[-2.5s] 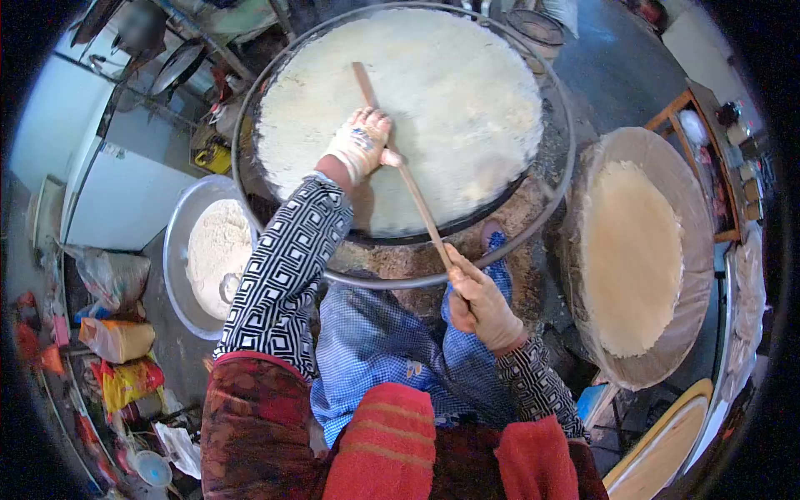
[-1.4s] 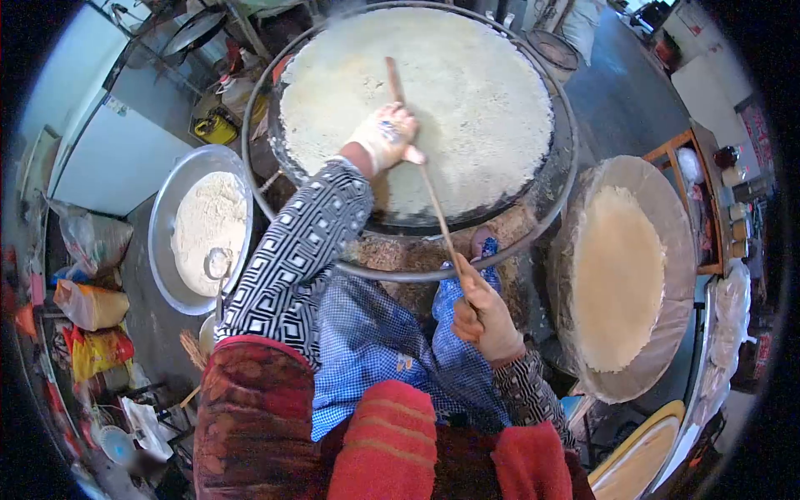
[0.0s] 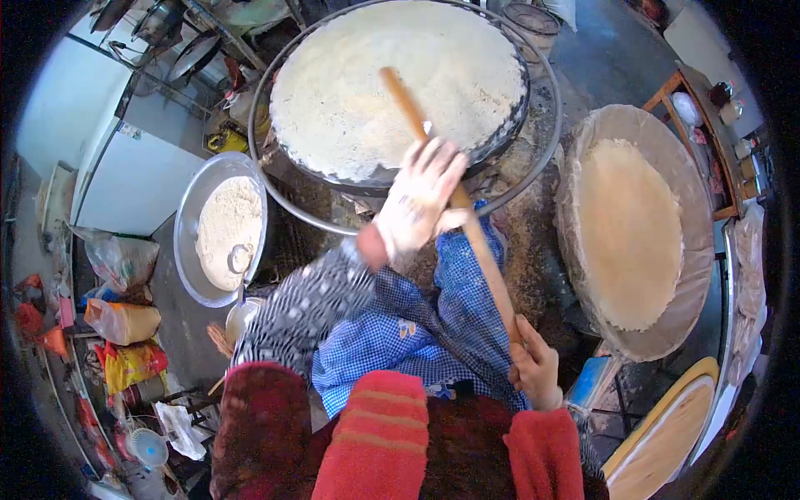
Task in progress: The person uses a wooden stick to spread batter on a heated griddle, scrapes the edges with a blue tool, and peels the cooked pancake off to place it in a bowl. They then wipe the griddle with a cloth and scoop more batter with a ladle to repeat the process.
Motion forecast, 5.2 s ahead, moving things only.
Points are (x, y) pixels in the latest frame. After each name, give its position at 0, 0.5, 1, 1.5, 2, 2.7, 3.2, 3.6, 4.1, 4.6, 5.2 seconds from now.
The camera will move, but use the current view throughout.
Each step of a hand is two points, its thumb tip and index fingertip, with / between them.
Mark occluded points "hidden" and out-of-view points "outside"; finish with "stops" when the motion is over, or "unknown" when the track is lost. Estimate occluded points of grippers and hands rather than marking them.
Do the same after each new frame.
long flat wooden stick: (466, 212) (426, 145) (393, 171) (434, 170) (357, 170) (426, 194) (468, 165) (354, 182) (497, 162) (344, 210) (334, 201)
large thin pale pancake: (398, 87) (398, 87) (398, 87) (398, 87) (382, 97) (397, 92) stops
left hand: (471, 215)/(461, 157) (415, 129)/(401, 99) (393, 168)/(371, 114) (434, 166)/(413, 126) (317, 223)/(312, 203) (422, 247)/(410, 202) (463, 157)/(458, 116) (337, 174)/(323, 137) (489, 155)/(486, 120) (333, 198)/(314, 164) (369, 237)/(357, 226)
right hand: (513, 346)/(515, 321) (474, 221)/(463, 206) (452, 290)/(458, 261) (497, 273)/(477, 259) (414, 246)/(417, 225) (480, 318)/(484, 286) (506, 261)/(490, 244) (408, 259)/(408, 231) (531, 260)/(519, 246) (408, 288)/(404, 267) (401, 284)/(401, 262)

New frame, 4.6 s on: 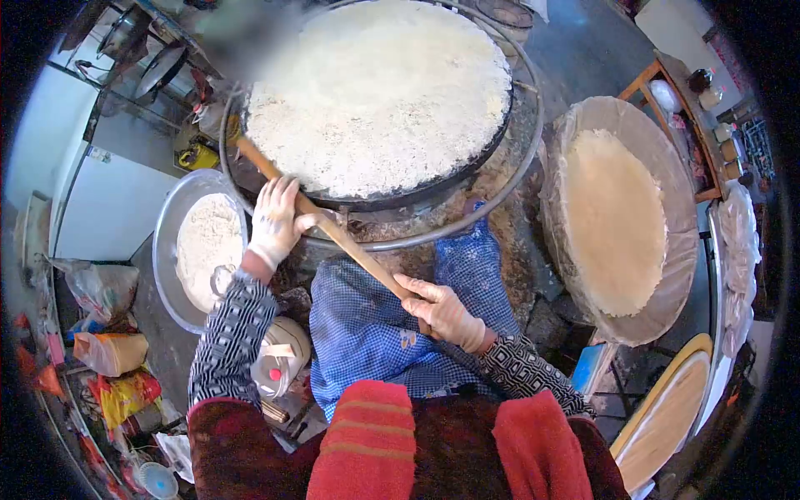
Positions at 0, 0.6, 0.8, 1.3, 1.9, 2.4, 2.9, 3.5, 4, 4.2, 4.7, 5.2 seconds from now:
long flat wooden stick: (331, 229) (330, 210) (333, 208) (440, 185) (289, 207) (510, 187) (394, 195) (471, 116) (315, 294) (333, 333) (238, 414) (238, 414)
blue scraper: (588, 369) (588, 369) (588, 369) (588, 369) (588, 369) (588, 369) (588, 369) (588, 369) (588, 369) (588, 369) (588, 369) (593, 353)
left hand: (317, 217)/(294, 181) (358, 253)/(343, 242) (414, 281)/(405, 246) (449, 167)/(451, 125) (283, 188)/(267, 155) (507, 173)/(504, 122) (376, 184)/(357, 138) (320, 253)/(309, 238) (477, 305)/(481, 284) (434, 347)/(435, 324) (350, 286)/(329, 269) (352, 269)/(328, 249)
right hand: (406, 306)/(398, 283) (399, 301)/(395, 278) (421, 315)/(417, 289) (486, 282)/(477, 263) (363, 255)/(356, 232) (530, 282)/(531, 265) (441, 280)/(441, 259) (516, 213)/(521, 190) (388, 345)/(372, 324) (356, 409)/(342, 384) (472, 337)/(485, 315) (575, 354)/(601, 361)

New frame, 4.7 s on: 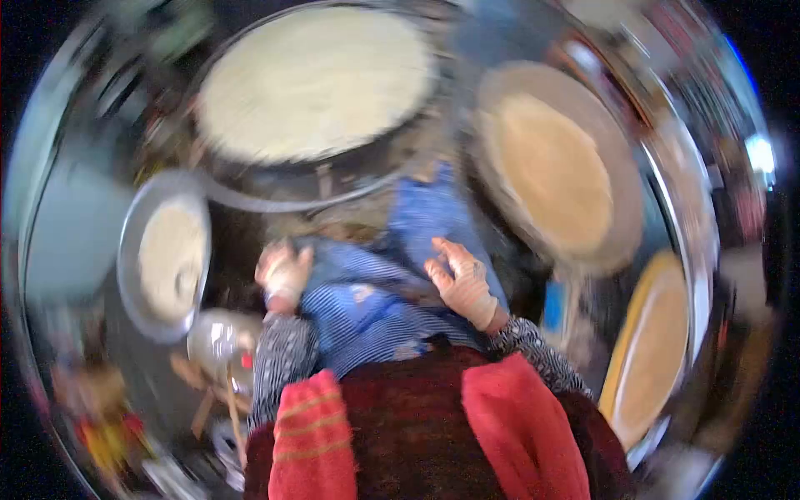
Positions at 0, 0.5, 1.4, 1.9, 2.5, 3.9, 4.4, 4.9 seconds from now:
blue scraper: (555, 307) (560, 291) (303, 168) (290, 149) (295, 146) (292, 143) (288, 146) (279, 146)
large thin pale pancake: (315, 84) (315, 84) (315, 84) (305, 96) (301, 85) (286, 86) (287, 85) (300, 74)
round rotating griddle with metal ring: (318, 96) (318, 96) (318, 96) (308, 109) (305, 98) (293, 101) (292, 102) (298, 94)
left hand: (310, 251)/(289, 240) (311, 239)/(286, 225) (265, 228)/(242, 204) (194, 171)/(200, 153) (345, 199)/(342, 201) (195, 187)/(191, 172) (305, 207)/(294, 208) (333, 247)/(331, 232)
right hand: (431, 264)/(438, 242) (541, 295)/(569, 299) (332, 168)/(313, 153) (306, 149)/(301, 141) (314, 135)/(311, 130) (311, 134)/(308, 130) (306, 134)/(305, 134) (298, 132)/(296, 130)

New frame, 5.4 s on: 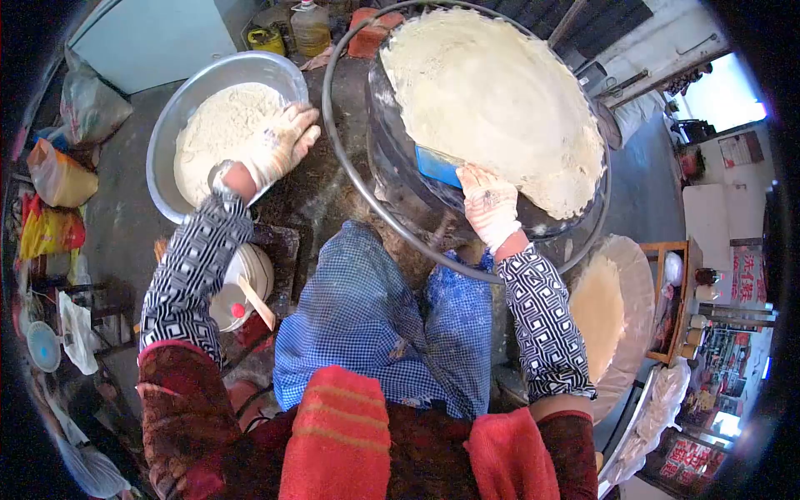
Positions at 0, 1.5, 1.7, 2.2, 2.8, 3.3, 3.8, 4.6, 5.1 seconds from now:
blue scraper: (445, 167) (445, 157) (441, 138) (444, 102) (446, 94) (456, 90) (492, 269) (492, 119) (534, 275)
large thin pale pancake: (491, 106) (529, 130) (549, 113) (521, 83) (521, 98) (539, 122) (540, 145) (537, 133) (545, 151)
round rotating griddle with metal ring: (478, 127) (510, 158) (527, 145) (529, 122) (514, 124) (518, 140) (518, 143) (509, 140) (521, 154)
left hand: (312, 135)/(315, 119) (382, 240)/(380, 226) (466, 298)/(461, 276) (374, 143)/(381, 117) (489, 307)/(491, 285) (443, 294)/(448, 274) (373, 144)/(375, 128) (413, 239)/(402, 235) (450, 266)/(444, 246)
right hand: (470, 185)/(461, 170) (464, 176)/(462, 168) (464, 155)/(465, 153) (462, 116)/(460, 103) (467, 113)/(462, 103) (474, 107)/(470, 101) (515, 284)/(515, 273) (504, 135)/(509, 130) (551, 299)/(551, 282)

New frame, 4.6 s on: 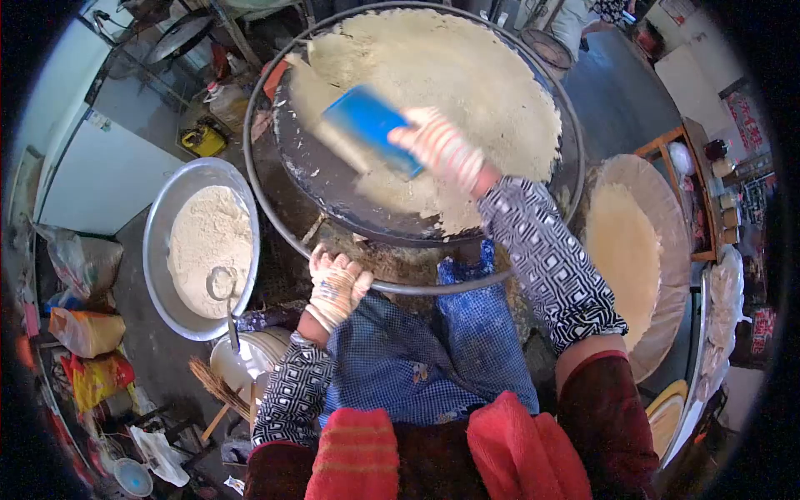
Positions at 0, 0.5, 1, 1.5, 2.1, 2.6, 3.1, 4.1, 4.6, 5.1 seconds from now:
blue scraper: (371, 131) (499, 270) (524, 225) (544, 220) (506, 207) (468, 203) (500, 140) (423, 140) (528, 114) (399, 130)
large thin pale pancake: (431, 112) (439, 124) (465, 115) (453, 121) (452, 112) (463, 92) (471, 81) (492, 99) (477, 89) (485, 88)
round rotating griddle with metal ring: (419, 131) (435, 140) (454, 137) stops
left hand: (369, 281)/(360, 280) (413, 293)/(400, 275) (466, 240)/(455, 168) (437, 230)/(428, 160) (442, 227)/(447, 176) (443, 145)/(437, 138) (436, 96)/(425, 91) (433, 17)/(454, 76) (414, 61)/(414, 40) (455, 65)/(443, 55)
right hand: (391, 140)/(398, 129) (534, 285)/(523, 269) (550, 237)/(542, 224) (570, 226)/(561, 217) (531, 215)/(524, 200) (493, 214)/(481, 197) (521, 150)/(520, 149) (453, 145)/(448, 133) (546, 127)/(544, 128) (427, 134)/(419, 128)

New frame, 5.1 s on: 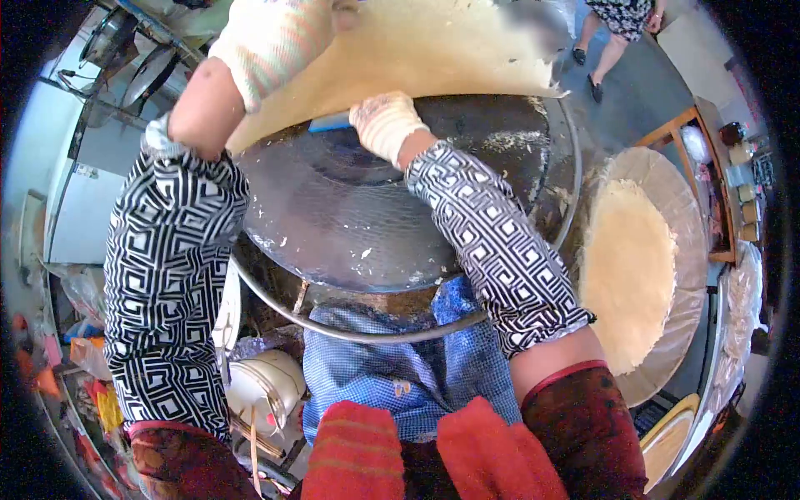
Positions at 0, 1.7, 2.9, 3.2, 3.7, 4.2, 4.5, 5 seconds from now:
blue scraper: (335, 122) (562, 324) (334, 168) (362, 131) (517, 171) (592, 436) (592, 427) (581, 426)
large thin pale pancake: (412, 52) (366, 93) (380, 65) (374, 52) (367, 76) (411, 110) (391, 115) (367, 114)
round rotating griddle with metal ring: (388, 169) (377, 122) (385, 125) stops
left hand: (336, 20)/(328, 16) (410, 349)/(397, 321) (243, 212)/(213, 147) (260, 134)/(258, 118) (347, 278)/(340, 208) (334, 153)/(322, 109) (357, 186)/(334, 149) (368, 189)/(334, 156)
right hand: (365, 122)/(360, 119) (542, 363)/(542, 349) (372, 170)/(373, 152) (382, 126)/(380, 108) (538, 203)/(543, 172) (580, 447)/(595, 439) (578, 436)/(595, 433) (566, 433)/(583, 426)

